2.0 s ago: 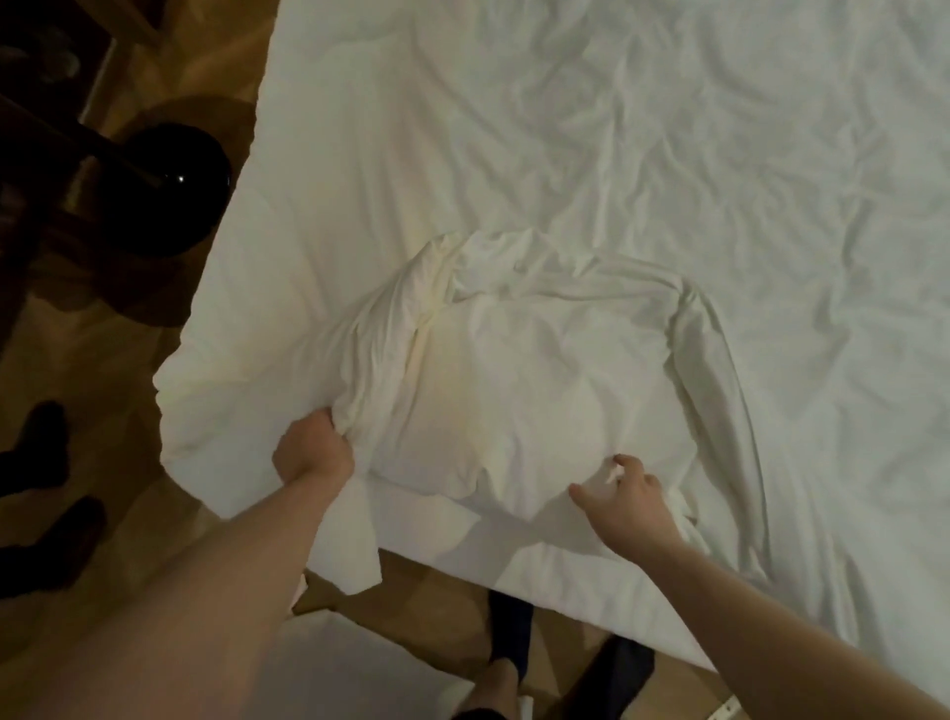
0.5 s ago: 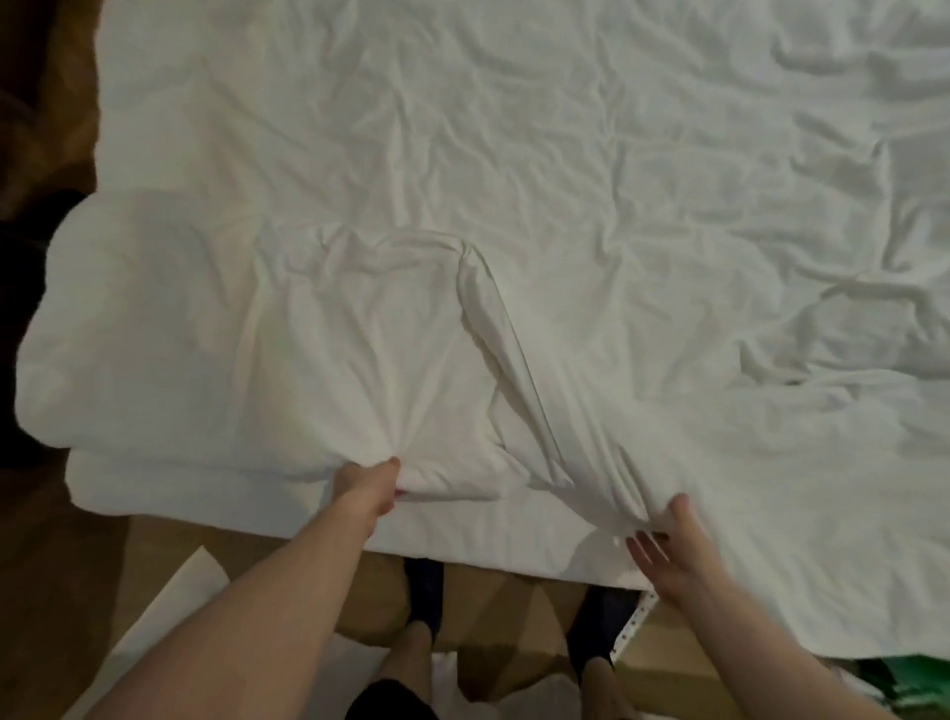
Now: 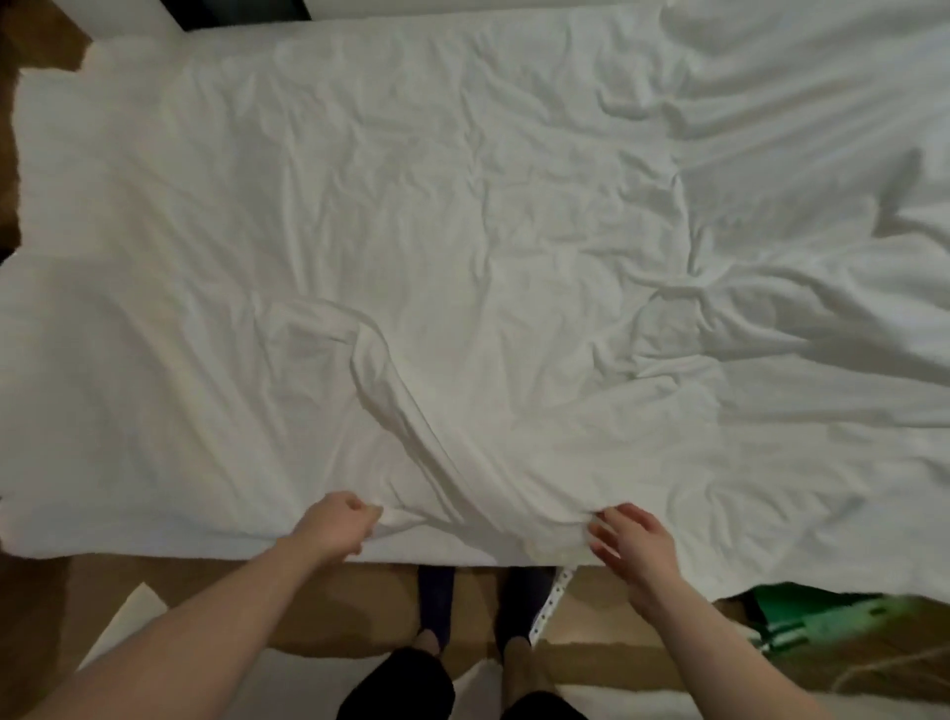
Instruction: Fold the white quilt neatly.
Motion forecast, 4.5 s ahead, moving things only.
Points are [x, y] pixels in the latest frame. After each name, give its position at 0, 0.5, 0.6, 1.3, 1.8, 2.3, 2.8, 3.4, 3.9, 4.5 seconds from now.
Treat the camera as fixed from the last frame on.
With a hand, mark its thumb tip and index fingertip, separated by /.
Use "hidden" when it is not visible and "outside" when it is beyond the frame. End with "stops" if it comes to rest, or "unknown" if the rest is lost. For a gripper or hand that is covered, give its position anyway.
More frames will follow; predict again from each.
white quilt: [497, 282] [557, 292] [560, 293] [526, 237] [608, 263] [708, 243] [733, 223] [765, 218] [750, 222] [769, 220]
left hand: [380, 507]/[366, 526] [545, 475]/[538, 473] [550, 471]/[551, 470] [577, 335]/[566, 333] [680, 376]/[641, 356] [737, 352]/[738, 360] [855, 263]/[814, 260] [810, 326]/[800, 315] [775, 336]/[762, 323] [737, 366]/[723, 328]
right hand: [604, 511]/[609, 515] [684, 554]/[665, 588] [692, 544]/[665, 552] [741, 320]/[759, 292] [768, 494]/[733, 522] outside outside outside outside outside

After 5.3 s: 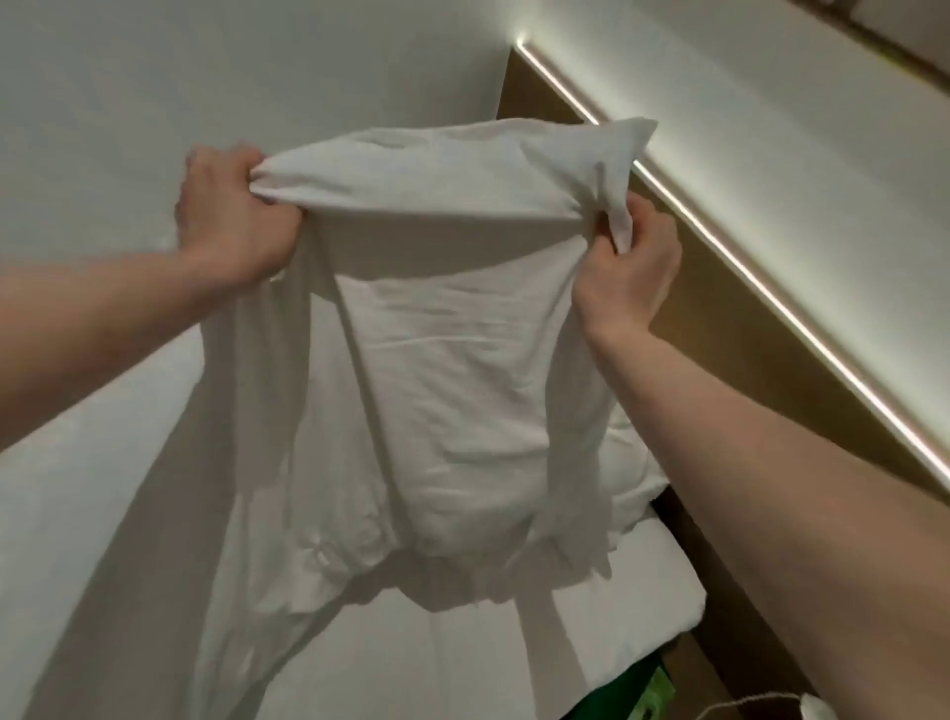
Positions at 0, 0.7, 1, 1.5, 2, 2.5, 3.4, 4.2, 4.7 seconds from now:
white quilt: [371, 416] [179, 519] [179, 519] [179, 519] [179, 519] [179, 519] outside outside outside
left hand: [287, 195]/[277, 201] [146, 637]/[140, 586] outside outside outside outside outside outside outside
right hand: [610, 224]/[597, 197] [512, 420]/[542, 379] [293, 595]/[308, 517] outside outside outside outside outside outside

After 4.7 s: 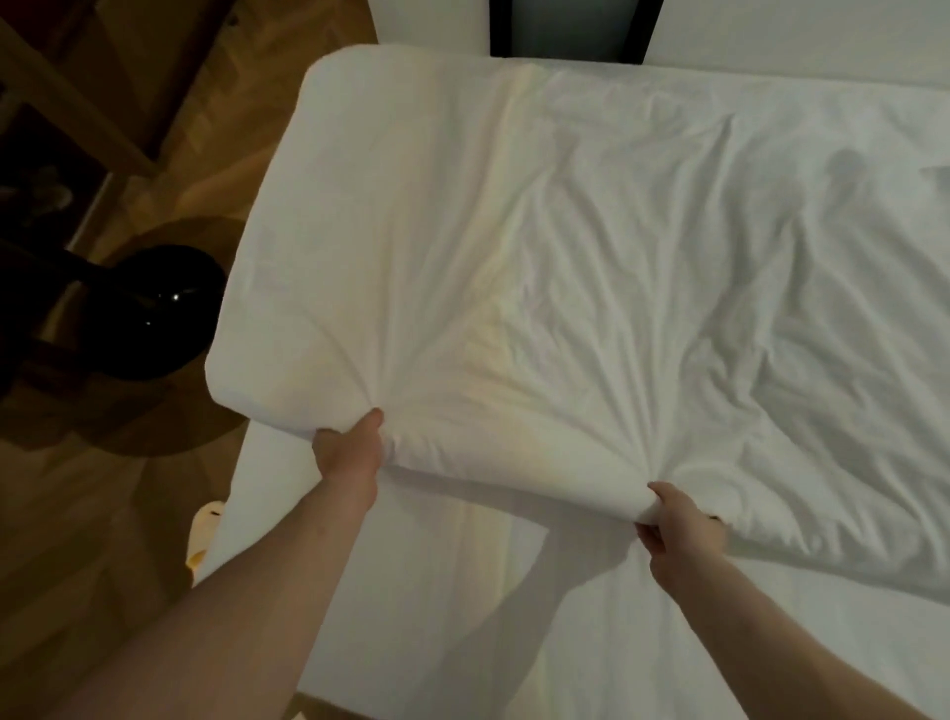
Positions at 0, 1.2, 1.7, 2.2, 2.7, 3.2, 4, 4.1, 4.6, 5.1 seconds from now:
white quilt: [623, 297] [599, 480] [548, 437] [586, 421] [868, 454] [868, 454] outside outside outside outside
left hand: [385, 410]/[344, 428] [367, 378]/[342, 342] [424, 363]/[397, 331] [369, 313]/[361, 320] [707, 366]/[684, 330] outside outside outside outside outside
right hand: [644, 484]/[668, 498] [576, 440]/[617, 391] [609, 345]/[667, 283] [610, 267]/[625, 220] outside outside outside outside outside outside

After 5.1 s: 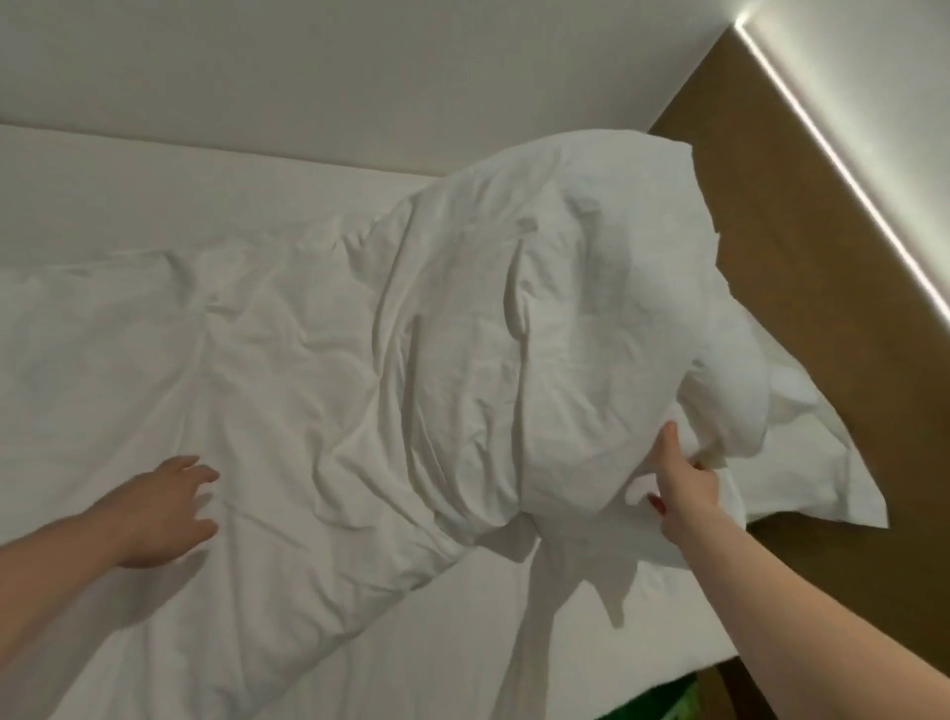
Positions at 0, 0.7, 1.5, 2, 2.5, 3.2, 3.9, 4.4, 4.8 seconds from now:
white quilt: [371, 416] [390, 402] outside outside outside [9, 512] [86, 549] stops
left hand: [223, 516]/[214, 461] [294, 511]/[298, 476] outside outside outside outside outside outside outside
right hand: [664, 413]/[695, 463] [755, 415]/[826, 428] outside/[13, 482] outside outside outside outside outside outside

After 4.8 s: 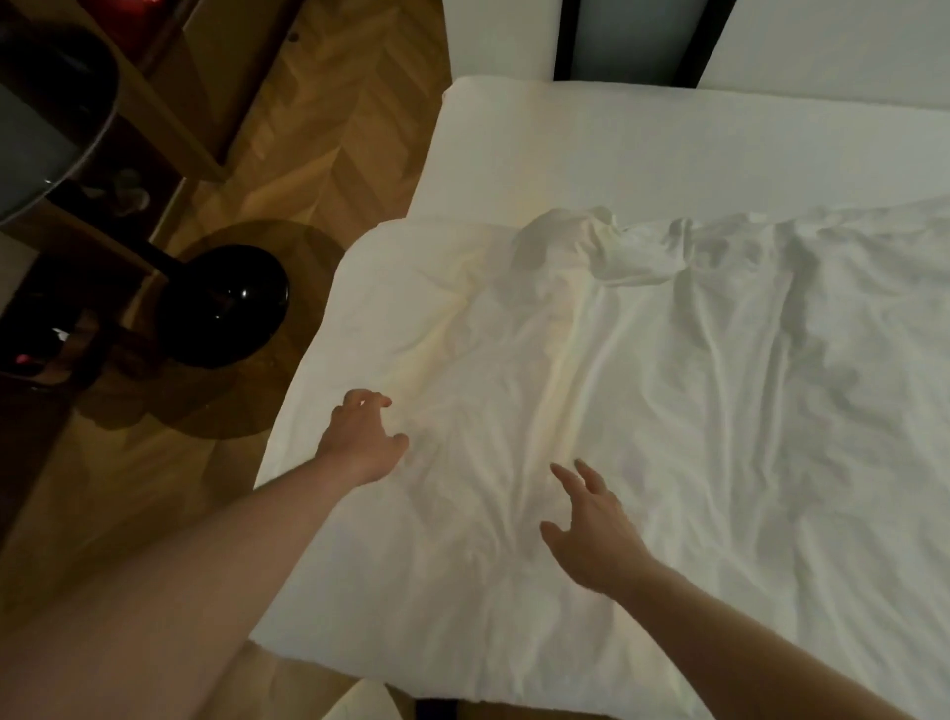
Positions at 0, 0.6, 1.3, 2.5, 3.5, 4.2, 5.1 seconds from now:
white quilt: [668, 453] [633, 452] [605, 436] outside outside outside outside
left hand: [404, 435]/[386, 404] [365, 389]/[362, 394] [320, 573]/[300, 598] outside outside outside outside
right hand: [545, 523]/[558, 461] [516, 524]/[525, 463] [509, 614]/[529, 536] outside unknown

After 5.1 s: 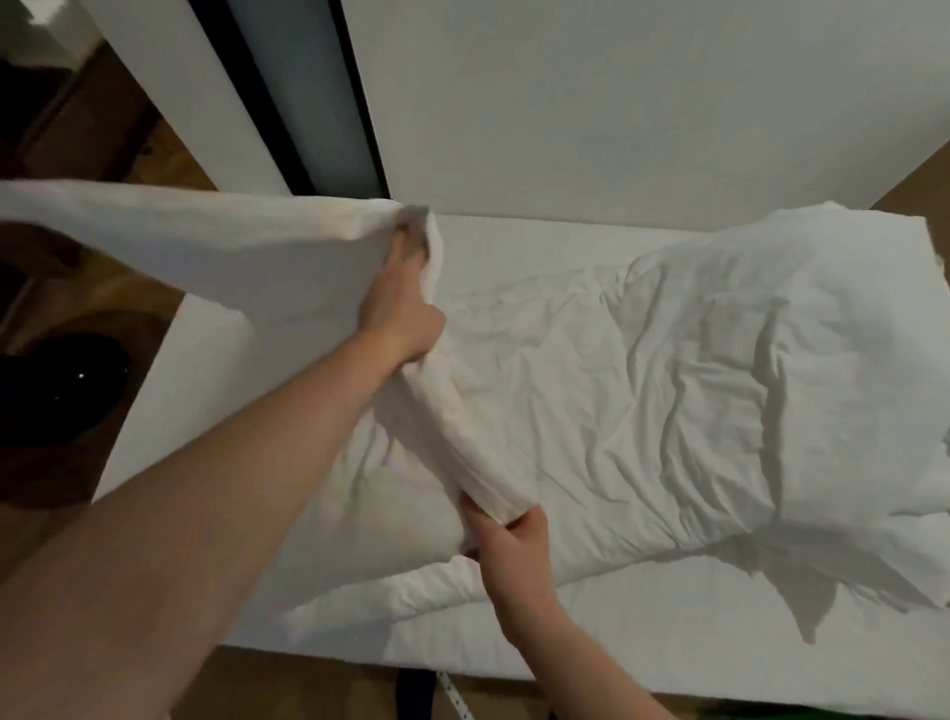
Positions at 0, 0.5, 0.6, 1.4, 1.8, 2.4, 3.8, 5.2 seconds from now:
white quilt: [572, 401] [546, 426] [546, 426] [479, 441] [471, 443] [463, 435] [452, 432] [611, 436]
left hand: [426, 307]/[412, 225] [374, 568]/[345, 538] [354, 579]/[303, 554] [246, 560]/[235, 580] [275, 567]/[260, 576] [316, 425]/[294, 428] [319, 578]/[310, 587] [664, 547]/[658, 518]
right hand: [461, 495]/[463, 478] [526, 546]/[563, 524] [517, 527]/[564, 501] [463, 499]/[455, 481] [472, 556]/[511, 528] [469, 383]/[524, 385] [455, 524]/[467, 520] [937, 555]/outside

